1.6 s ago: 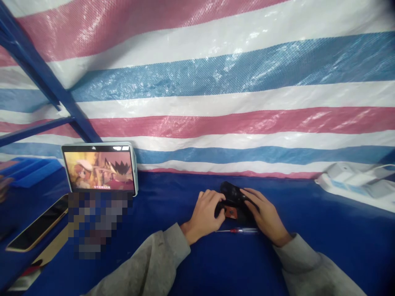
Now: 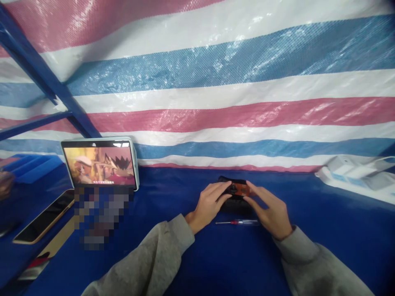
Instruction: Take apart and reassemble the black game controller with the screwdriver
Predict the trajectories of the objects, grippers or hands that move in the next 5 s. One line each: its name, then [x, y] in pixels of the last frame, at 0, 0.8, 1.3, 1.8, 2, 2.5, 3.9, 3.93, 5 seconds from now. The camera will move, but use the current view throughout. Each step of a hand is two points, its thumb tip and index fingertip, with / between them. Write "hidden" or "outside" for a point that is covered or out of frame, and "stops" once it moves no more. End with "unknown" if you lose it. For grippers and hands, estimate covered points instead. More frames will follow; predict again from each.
right hand: [248, 197]/[245, 182] [252, 193]/[252, 203] [248, 196]/[250, 207] [245, 198]/[245, 184] stops

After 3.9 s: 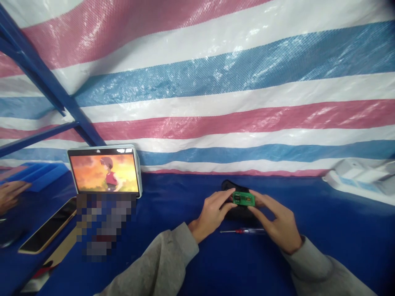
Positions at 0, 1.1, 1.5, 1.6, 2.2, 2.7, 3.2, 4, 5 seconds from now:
black mouse-shaped top shell: [235, 187] [235, 187] [235, 187] [235, 187] [235, 187] [235, 187] [235, 187] [242, 194] [239, 205]
green and brown circuit board: [244, 199] [244, 199] [244, 198] [243, 199] [243, 204] [236, 208] [236, 210] [238, 212] hidden
left hand: [237, 206]/[236, 190] [236, 206]/[237, 190] [239, 209]/[239, 193] [238, 209]/[239, 193] [234, 208]/[238, 197] [229, 211]/[233, 203] [230, 215]/[231, 208] [231, 212]/[231, 207] [239, 214]/[235, 190]
right hand: [252, 207]/[249, 193] [252, 206]/[249, 192] [252, 207]/[249, 193] [253, 206]/[249, 202] [256, 204]/[249, 204] [258, 203]/[252, 201] [257, 204]/[252, 202] [252, 202]/[248, 197] [248, 211]/[247, 191]

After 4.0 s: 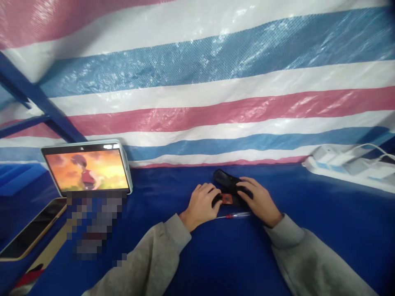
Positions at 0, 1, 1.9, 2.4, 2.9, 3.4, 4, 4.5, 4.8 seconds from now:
black mouse-shaped top shell: [230, 183] [226, 192] [226, 197] [227, 198] [227, 197] [228, 190] [227, 191] stops
left hand: [219, 200]/[220, 195] [227, 201]/[223, 179] [224, 210]/[225, 179] [224, 209]/[225, 180] [225, 208]/[225, 181] [222, 193]/[221, 181] [225, 199]/[227, 187] [221, 192]/[224, 184] [212, 184]/[219, 183]
right hand: [239, 189]/[235, 185] [235, 197]/[234, 179] [232, 204]/[225, 188] [232, 204]/[225, 188] [231, 203]/[224, 189] [235, 193]/[233, 184] [234, 192]/[230, 185] [243, 217]/[245, 210] [242, 215]/[243, 213]

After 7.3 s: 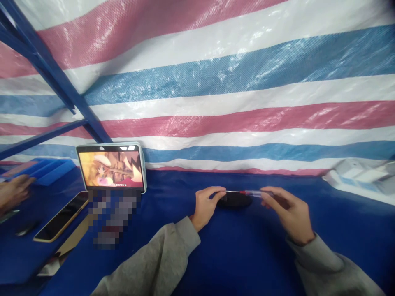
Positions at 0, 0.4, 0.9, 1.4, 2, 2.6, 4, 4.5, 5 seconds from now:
black mouse-shaped top shell: [236, 200] [236, 200] [236, 200] [236, 200] [236, 200] [236, 199] [243, 202] [244, 202] [249, 204]
small screwdriver with clear and red handle: [246, 192] [247, 194] [250, 194] [248, 194] [249, 195] [257, 190] [261, 191] [261, 193] [265, 194]
left hand: [225, 191]/[226, 191] [226, 191]/[227, 193] [228, 196]/[231, 196] [228, 195]/[230, 195] [230, 197]/[232, 195] [237, 202]/[234, 188] [236, 209]/[246, 205] [237, 210]/[247, 205] [234, 211]/[249, 208]
right hand: [263, 195]/[262, 192] [264, 196]/[263, 192] [266, 190]/[265, 191] [266, 192]/[263, 189] [266, 193]/[264, 192] [266, 183]/[265, 184] [264, 190]/[266, 176] [265, 192]/[268, 182] [266, 193]/[270, 182]

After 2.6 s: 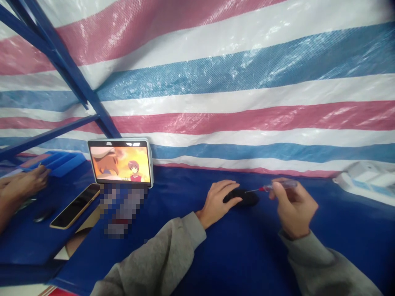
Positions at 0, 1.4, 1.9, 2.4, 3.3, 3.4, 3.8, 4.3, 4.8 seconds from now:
black mouse-shaped top shell: [243, 197] [249, 201] [250, 201] [255, 203] stops
small screwdriver with clear and red handle: [265, 189] [269, 191] [269, 192] [273, 194] stops
left hand: [243, 201]/[240, 187] [241, 208]/[252, 203] [243, 209]/[253, 204] [239, 209]/[255, 207] [243, 210]/[253, 206] stops
right hand: [275, 183]/[273, 183] [272, 189]/[275, 175] [273, 192]/[277, 182] [274, 192]/[279, 182] [279, 191]/[280, 179] [277, 191]/[281, 180] [280, 192]/[279, 181] stops

